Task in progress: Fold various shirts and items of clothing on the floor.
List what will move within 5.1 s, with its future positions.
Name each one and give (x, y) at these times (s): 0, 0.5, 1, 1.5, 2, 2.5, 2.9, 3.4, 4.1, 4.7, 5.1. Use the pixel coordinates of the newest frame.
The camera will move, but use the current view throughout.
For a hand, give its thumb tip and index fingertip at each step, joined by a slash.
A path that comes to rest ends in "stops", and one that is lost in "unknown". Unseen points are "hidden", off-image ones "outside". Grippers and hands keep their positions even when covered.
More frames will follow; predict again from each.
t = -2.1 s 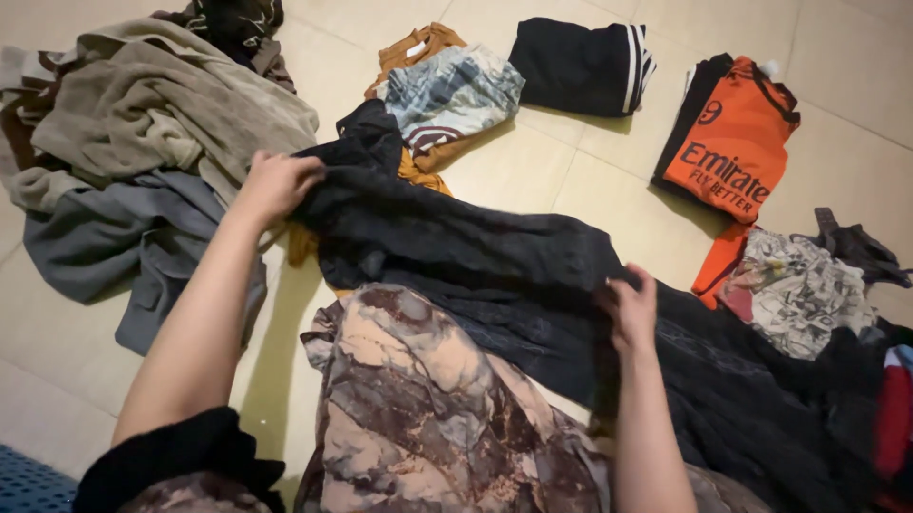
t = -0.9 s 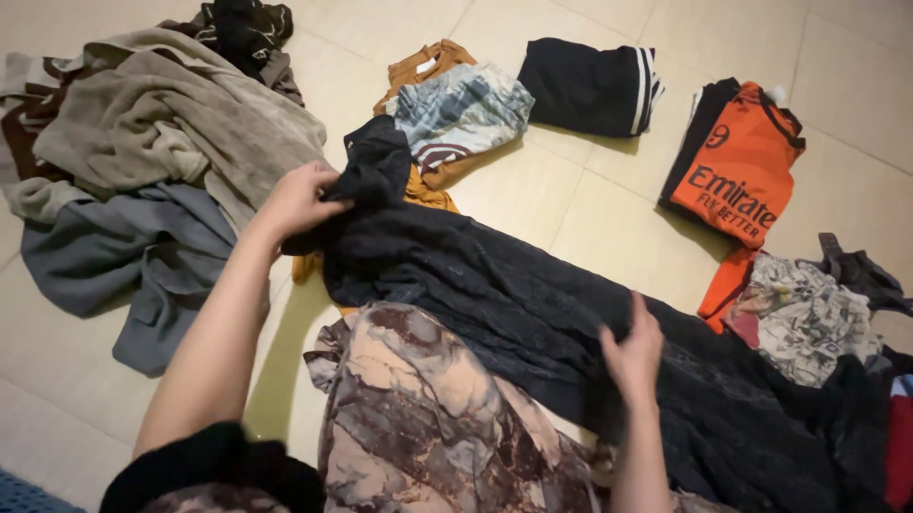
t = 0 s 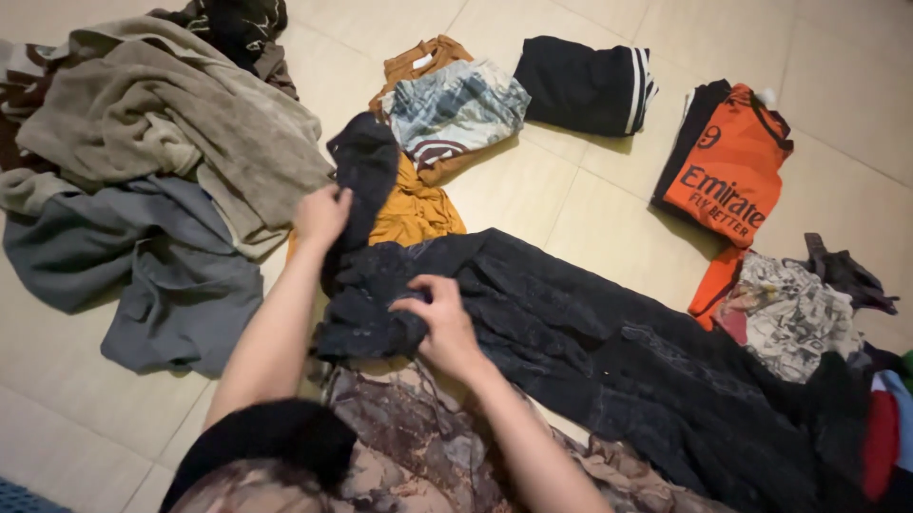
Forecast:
long black embroidered garment: (599, 339) (571, 321) (570, 327) (580, 336) (579, 336) (571, 317) (577, 324) (570, 325) (574, 329) (576, 339) (579, 330)
left hand: (349, 190)/(338, 191) (224, 365)/(236, 360) (356, 217)/(380, 183) (249, 200)/(243, 198) (315, 201)/(296, 186) (394, 246)/(384, 223) (365, 290)/(377, 276) (349, 284)/(348, 277) (298, 210)/(300, 211) (374, 244)/(369, 236) (400, 281)/(381, 256)
right hand: (421, 328)/(397, 308) (404, 198)/(414, 141) (578, 323)/(597, 294) (581, 334)/(632, 302) (571, 334)/(600, 311) (585, 312)/(615, 296) (605, 297)/(621, 302) (603, 318)/(617, 319) (602, 318)/(623, 312) (551, 270)/(561, 259) (519, 252)/(530, 236)

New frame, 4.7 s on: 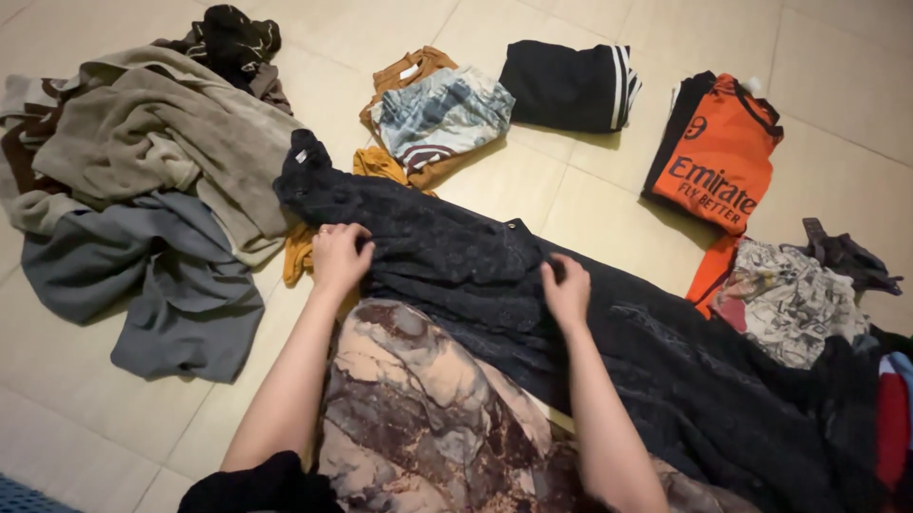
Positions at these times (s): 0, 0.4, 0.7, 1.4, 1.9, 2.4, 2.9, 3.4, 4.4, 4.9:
long black embroidered garment: (571, 331) (575, 323) (582, 324) (570, 318) (573, 322) (630, 340) (622, 364) (575, 335) (611, 357) (543, 313)
left hand: (371, 245)/(366, 237) (397, 280)/(378, 256) (404, 289)/(395, 243) (385, 238)/(357, 216) (307, 162)/(318, 162) (620, 277)/(653, 231) (491, 267)/(463, 269) (432, 233)/(410, 223) (490, 275)/(457, 257) (410, 225)/(390, 218)
right hand: (544, 265)/(555, 254) (514, 250)/(525, 234) (584, 273)/(574, 264) (554, 279)/(580, 259) (501, 320)/(527, 290) (454, 319)/(466, 303) (456, 324)/(466, 298) (592, 349)/(605, 333) (721, 404)/(794, 399) (694, 384)/(699, 379)

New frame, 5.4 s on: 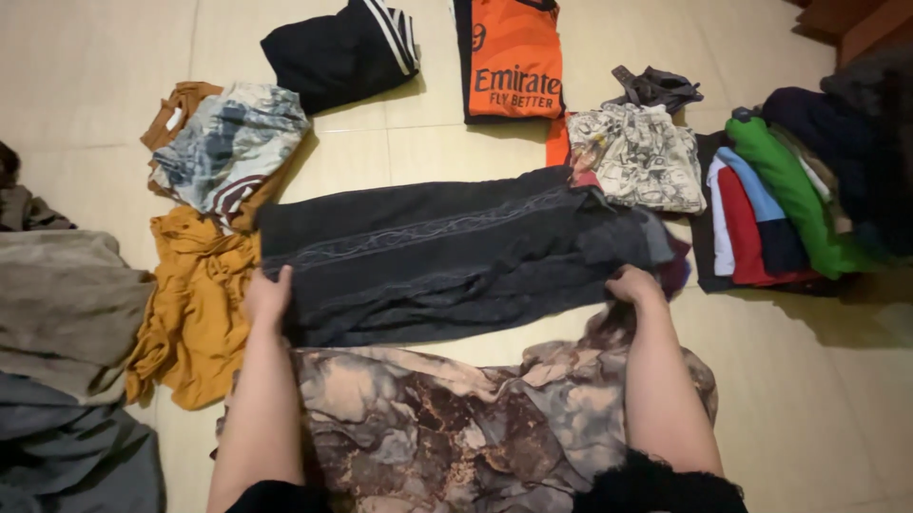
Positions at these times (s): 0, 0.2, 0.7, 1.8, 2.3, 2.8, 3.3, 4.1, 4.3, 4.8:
long black embroidered garment: (449, 261) (454, 252) (423, 265) (430, 261) (435, 262) (423, 258) (424, 262) (436, 262) (437, 266) (507, 256)
left hand: (288, 265)/(259, 272) (313, 277)/(284, 272) (271, 272)/(240, 267) (262, 275)/(233, 269) (268, 276)/(239, 275) (269, 278)/(238, 275) (263, 278)/(235, 275) (269, 273)/(239, 270) (273, 261)/(250, 253) (455, 242)/(440, 214)
right hand: (607, 284)/(620, 270) (598, 280)/(631, 261) (584, 269)/(591, 264) (598, 205)/(623, 182) (653, 203)/(654, 196) (594, 260)/(602, 257) (588, 272)/(602, 273) (645, 310)/(654, 302) (608, 274)/(617, 272) (546, 233)/(530, 247)

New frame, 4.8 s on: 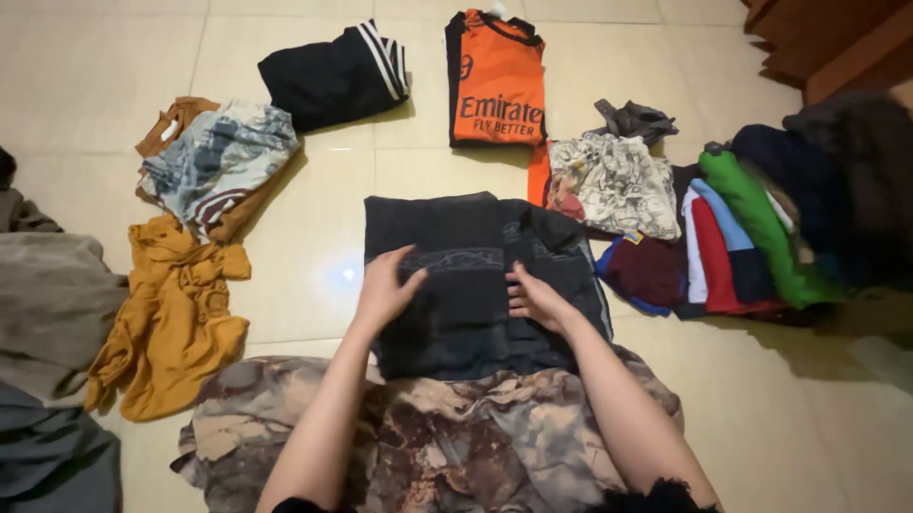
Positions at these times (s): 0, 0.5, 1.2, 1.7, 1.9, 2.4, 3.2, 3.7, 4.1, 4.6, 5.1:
long black embroidered garment: (478, 288) (474, 291) (412, 293) (400, 290) (401, 291) (401, 297) (439, 300) (440, 321) (432, 319) (436, 323) (452, 313)
left hand: (423, 273)/(410, 245) (377, 293)/(359, 281) (310, 288)/(288, 287) (317, 285)/(291, 284) (329, 287)/(301, 281) (330, 301)/(322, 301) (444, 288)/(433, 272) (373, 329)/(351, 298) (368, 329)/(360, 286) (371, 333)/(360, 294) (391, 292)/(366, 280)
right hand: (519, 266)/(505, 279) (498, 268)/(498, 258) (444, 252)/(468, 245) (404, 262)/(424, 249) (440, 278)/(462, 263) (421, 299)/(446, 264) (515, 274)/(491, 281) (487, 289)/(476, 302) (463, 328)/(471, 322) (466, 333)/(473, 319) (510, 311)/(519, 313)

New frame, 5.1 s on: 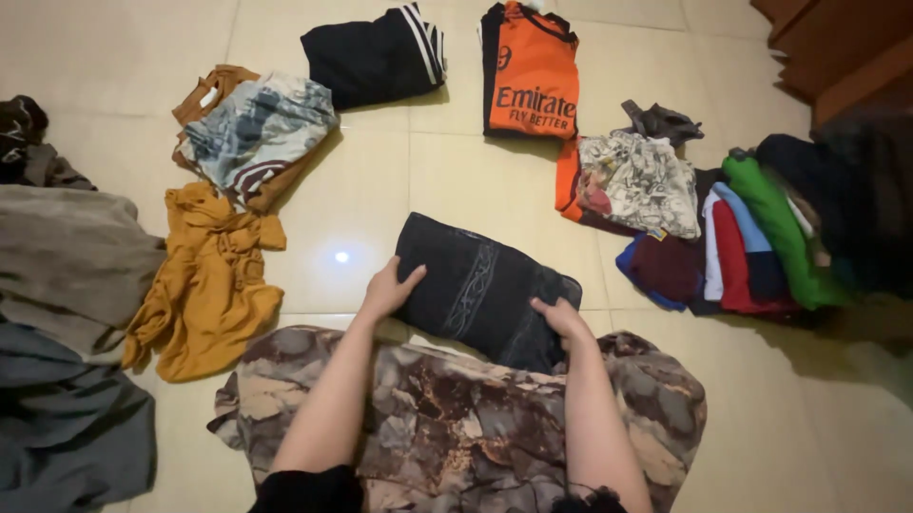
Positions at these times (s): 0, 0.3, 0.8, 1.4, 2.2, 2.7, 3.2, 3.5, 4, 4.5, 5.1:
long black embroidered garment: (482, 294) (486, 295) (475, 287) (461, 260) (423, 150) (405, 110) (416, 124) stops
mustard yellow shirt: (208, 282) (208, 282) (208, 282) (208, 282) (208, 282) (208, 282) (208, 281) (226, 280) (343, 290) (507, 333) (487, 359)
left hand: (423, 269)/(396, 257) (418, 265)/(395, 260) (399, 261)/(376, 262) (443, 295)/(434, 246) (416, 198)/(421, 149) (411, 161)/(408, 107) (285, 278)/(248, 243) (267, 286)/(254, 277) (444, 292)/(456, 290) (498, 391)/(486, 322) (456, 324)/(453, 322)
right hand: (533, 297)/(539, 300) (574, 298)/(582, 298) (572, 321)/(587, 289) (473, 296)/(438, 263) (483, 266)/(507, 240) (477, 270)/(500, 243) (481, 275)/(503, 248) (485, 279)/(508, 253) (472, 323)/(492, 255) (550, 314)/(521, 302) (493, 388)/(507, 326)

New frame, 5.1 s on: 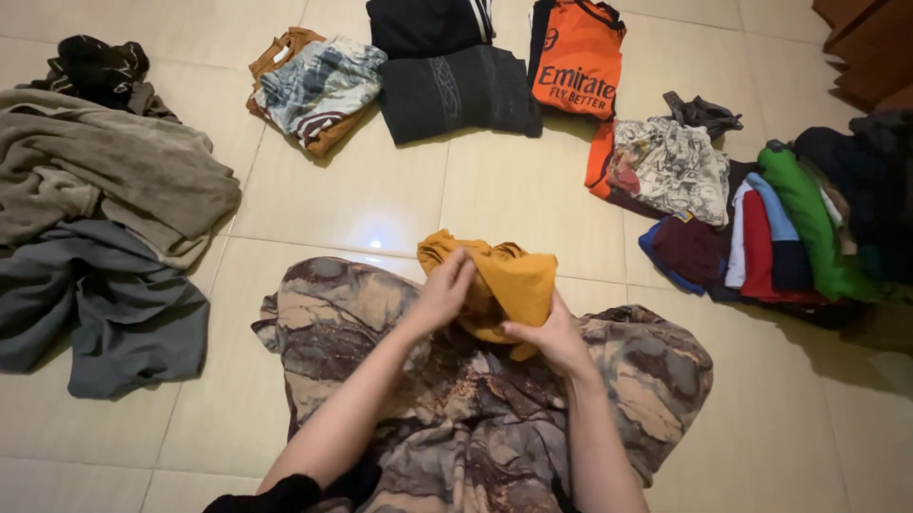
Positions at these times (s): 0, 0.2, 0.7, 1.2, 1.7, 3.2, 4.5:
mustard yellow shirt: (502, 289) (500, 293) (520, 223) (510, 209) (477, 251) stops
left hand: (476, 266)/(473, 266) (480, 240)/(479, 250) (433, 178)/(444, 152) (363, 193)/(366, 194) (356, 240)/(355, 241) (372, 220)/(376, 198) (360, 210)/(361, 197)
right hand: (504, 326)/(523, 275) (573, 298)/(604, 236) (684, 231)/(671, 207) (595, 282)/(587, 270) (560, 315)/(558, 311) (609, 231)/(601, 207) (610, 248)/(616, 247)

